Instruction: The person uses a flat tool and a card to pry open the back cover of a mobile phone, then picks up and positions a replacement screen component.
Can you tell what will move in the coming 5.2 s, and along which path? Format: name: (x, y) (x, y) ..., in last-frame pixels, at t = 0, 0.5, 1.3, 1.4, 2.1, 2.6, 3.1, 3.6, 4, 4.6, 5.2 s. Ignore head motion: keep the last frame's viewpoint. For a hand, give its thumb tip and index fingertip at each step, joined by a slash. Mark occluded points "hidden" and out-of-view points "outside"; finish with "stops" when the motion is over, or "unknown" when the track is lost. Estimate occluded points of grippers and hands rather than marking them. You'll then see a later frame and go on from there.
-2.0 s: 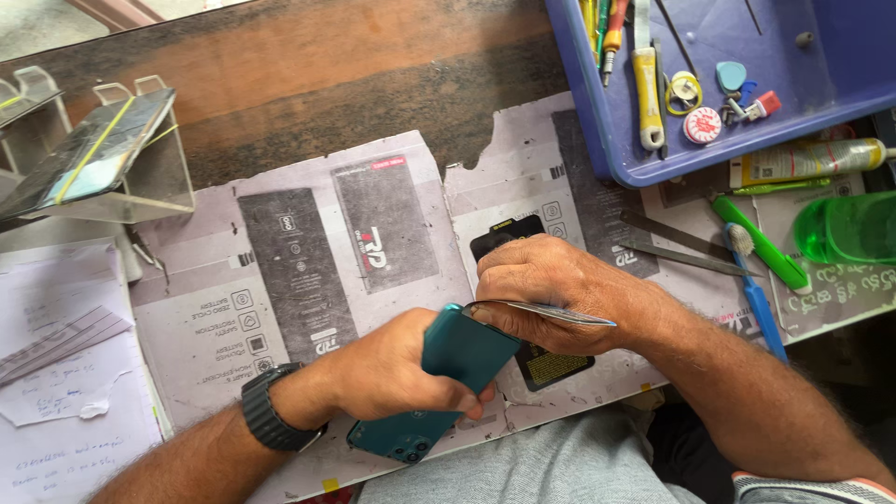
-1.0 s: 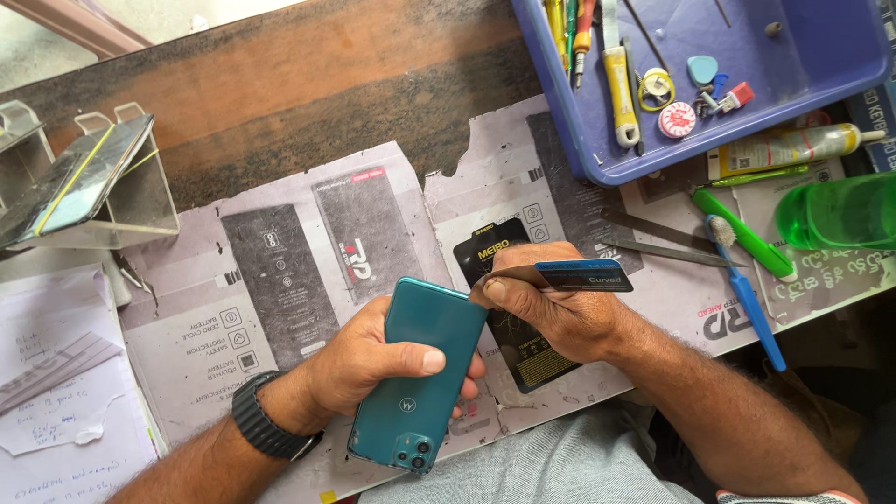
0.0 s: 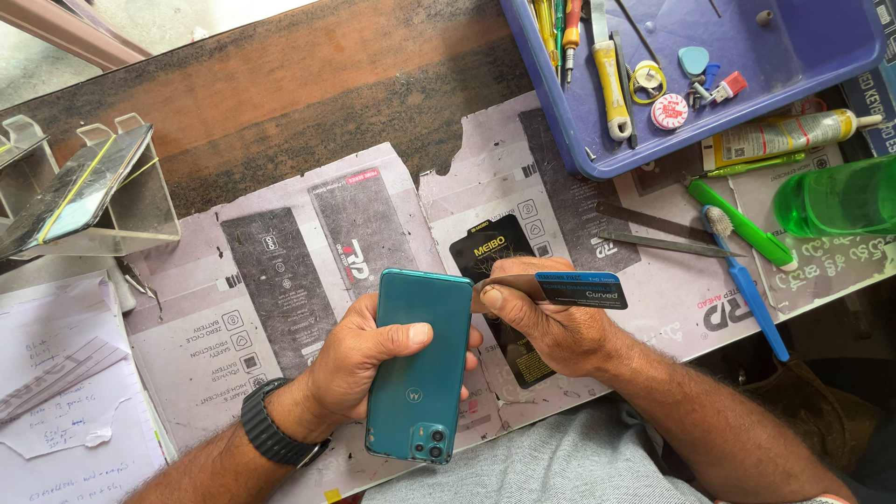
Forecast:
teal Motorola smartphone: (419, 365) (419, 367) (415, 357) (416, 359) (413, 353) (414, 352) (415, 350) (423, 366) (431, 376) stops
flat metal pry card with blue and black label: (552, 288) (554, 294) (548, 300) (548, 301) (544, 306) (542, 303) (548, 306) (554, 283) (534, 264) (562, 277) (530, 263)
left hand: (426, 327)/(461, 303) (425, 329)/(460, 305) (420, 322)/(450, 304) (418, 323)/(449, 303) (416, 317)/(448, 300) (419, 318)/(450, 289) (418, 315)/(448, 292) (430, 343)/(463, 324) (443, 361)/(473, 343) (441, 359)/(470, 340) (447, 367)/(476, 353)
right hand: (490, 295)/(479, 315) (491, 299)/(481, 317) (486, 317)/(472, 335) (485, 318)/(472, 333) (485, 306)/(471, 320) (478, 299)/(467, 305) (484, 296)/(469, 308) (487, 290)/(491, 309) (478, 298)/(491, 307) (500, 302)/(514, 308) (492, 319)/(503, 313)

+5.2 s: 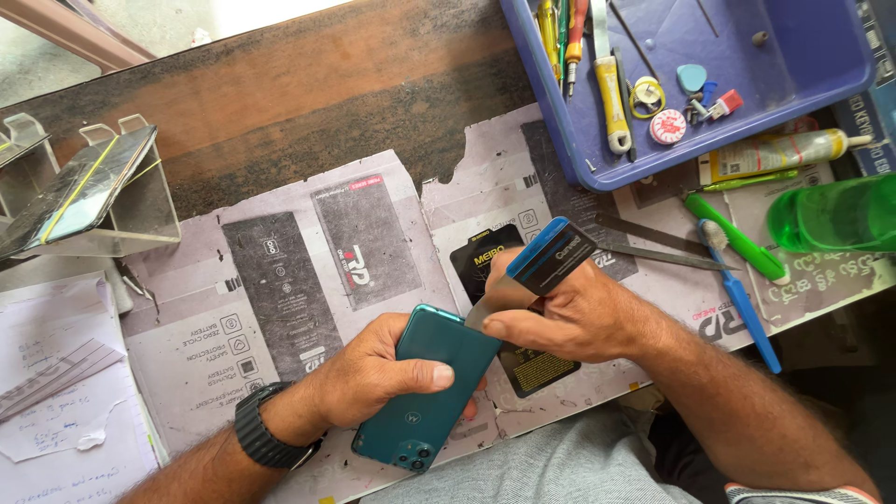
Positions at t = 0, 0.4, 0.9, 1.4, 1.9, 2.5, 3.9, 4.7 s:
teal Motorola smartphone: (427, 388) (425, 390) (427, 390) (440, 378) (447, 375) (447, 376) (443, 383) (444, 388)
flat metal pry card with blue and black label: (529, 272) (525, 292) (506, 293) (561, 280) (576, 305) (573, 304) (565, 295) (556, 297)
left hand: (445, 374)/(474, 360) (448, 377)/(477, 366) (451, 381)/(477, 370) (416, 339)/(491, 359) (429, 335)/(490, 368) (433, 334)/(488, 383) (432, 344)/(483, 390) (439, 347)/(483, 400)
right hand: (491, 326)/(503, 321) (490, 324)/(510, 334) (461, 313)/(483, 320) (516, 297)/(527, 321) (514, 318)/(525, 317) (515, 316)/(524, 313) (515, 326)/(526, 319) (515, 333)/(524, 319)

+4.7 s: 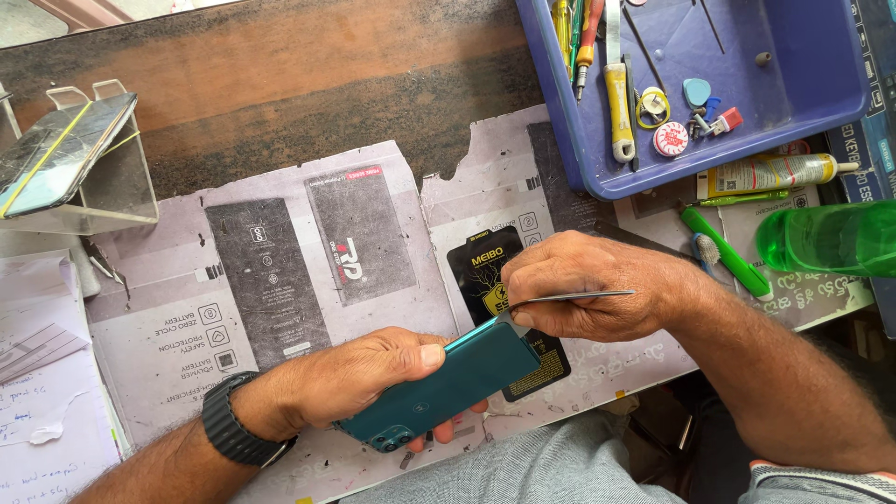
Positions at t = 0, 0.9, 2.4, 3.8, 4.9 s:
teal Motorola smartphone: (440, 385) (438, 386) (432, 353) (428, 336) (424, 329)
flat metal pry card with blue and black label: (563, 297) (548, 295) (587, 266) (576, 278) (568, 284)
left hand: (438, 344)/(476, 398) (435, 342)/(478, 392) (403, 304)/(480, 326) (396, 294)/(466, 300) (385, 292)/(458, 294)
right hand: (520, 332)/(528, 317) (514, 329)/(530, 314) (532, 297)/(538, 313) (520, 296)/(501, 302) (516, 299)/(494, 300)

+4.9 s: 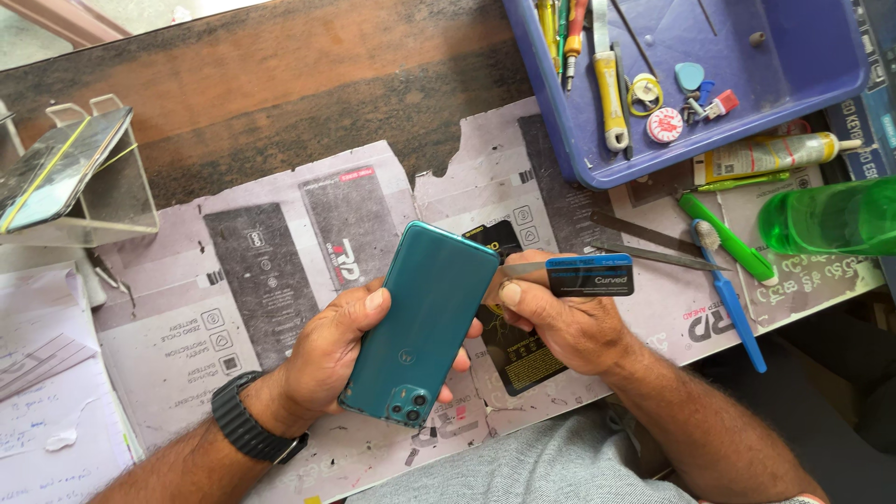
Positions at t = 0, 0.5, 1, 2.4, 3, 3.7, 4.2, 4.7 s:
teal Motorola smartphone: (420, 325) (420, 322) (419, 332) (432, 343) (430, 342) (429, 352) (433, 361) (428, 384)
flat metal pry card with blue and black label: (566, 276) (571, 271) (567, 258) (576, 294) (569, 269) (548, 235) (534, 257) (538, 267)
left hand: (380, 288)/(455, 289) (379, 288)/(456, 285) (379, 279)/(460, 307) (383, 296)/(470, 317) (389, 288)/(471, 313) (404, 299)/(472, 327) (417, 325)/(472, 366) (399, 305)/(479, 365)
right hand: (514, 293)/(492, 295) (518, 290)/(506, 299) (512, 289)/(492, 292) (524, 320)/(525, 296) (524, 299)/(525, 289) (524, 273)/(521, 252) (494, 290)/(496, 278) (502, 312)/(500, 307)

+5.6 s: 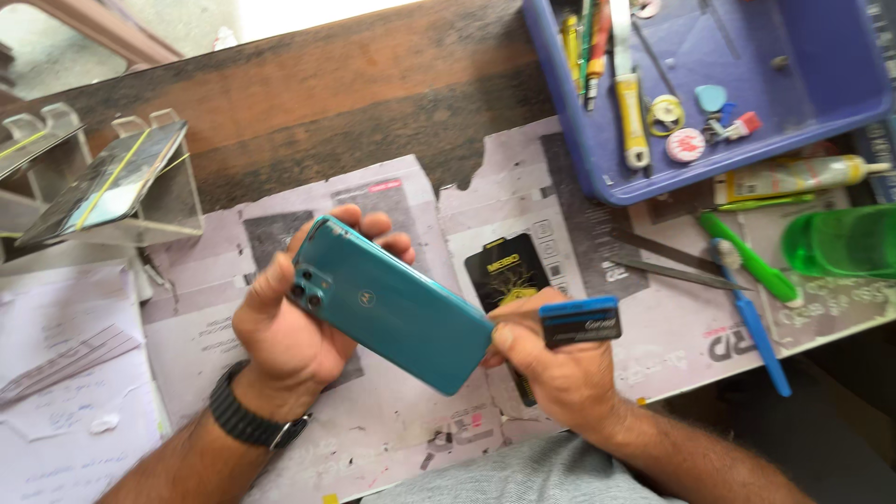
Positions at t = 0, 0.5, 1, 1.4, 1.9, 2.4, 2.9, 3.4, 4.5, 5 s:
teal Motorola smartphone: (392, 308) (369, 319) (370, 315) (389, 327) (395, 321) (394, 313) (355, 297) (328, 283) stops
flat metal pry card with blue and black label: (557, 322) (511, 353) (517, 346) (531, 358) (529, 359) (535, 358) (499, 304) (480, 291) (465, 258) (458, 258)
left hand: (276, 264)/(353, 214) (273, 241)/(345, 210) (279, 241)/(357, 209) (332, 238)/(374, 206) (362, 248)/(368, 219) (327, 232)/(378, 187) (282, 215)/(333, 173) (225, 197)/(302, 160) (223, 200)/(296, 161) (241, 200)/(309, 164)
right hand: (510, 334)/(498, 326) (466, 390)/(460, 405) (470, 370)/(456, 385) (484, 384)/(460, 393) (484, 383)/(467, 396) (485, 373)/(464, 382) (459, 350)/(460, 364) (427, 332)/(440, 353) (437, 296)/(445, 313) (445, 272)/(460, 286)

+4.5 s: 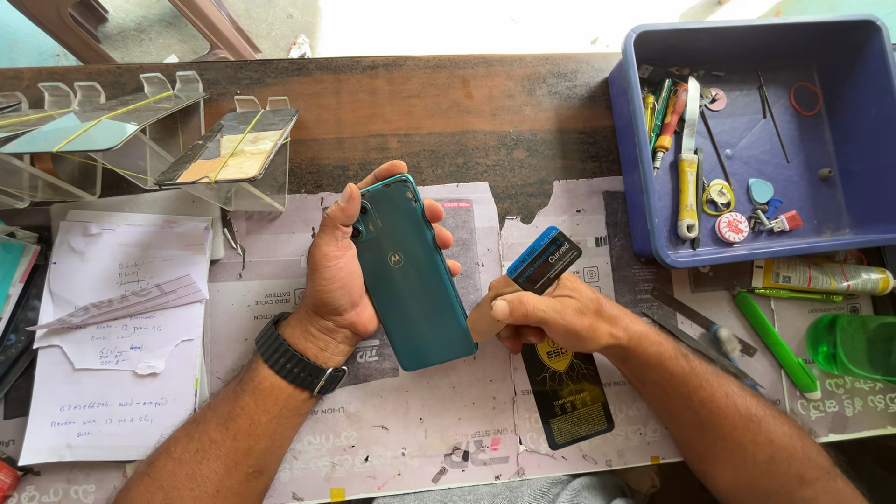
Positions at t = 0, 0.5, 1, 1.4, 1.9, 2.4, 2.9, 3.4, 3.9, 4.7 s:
teal Motorola smartphone: (409, 274) (411, 277) (406, 273) (411, 273) (412, 271) (413, 268) (414, 270) (421, 297) (428, 293) (419, 272)
flat metal pry card with blue and black label: (524, 280) (516, 279) (529, 282) (530, 282) (538, 300) (536, 313) (535, 320) (526, 322) (520, 321) (545, 306)
left hand: (346, 186)/(403, 166) (359, 189)/(413, 171) (338, 184)/(393, 166) (344, 182)/(399, 166) (349, 182)/(398, 166) (349, 185)/(396, 164) (354, 189)/(397, 166) (360, 210)/(420, 196) (359, 208)/(421, 195) (372, 198)/(400, 167)
right hand: (496, 309)/(493, 328) (503, 289)/(512, 305) (504, 288)/(503, 318) (495, 325)/(507, 348) (487, 319)/(482, 350) (491, 318)/(490, 351) (486, 325)/(493, 351) (485, 357)/(511, 373) (484, 353)/(492, 370) (494, 314)/(479, 338)

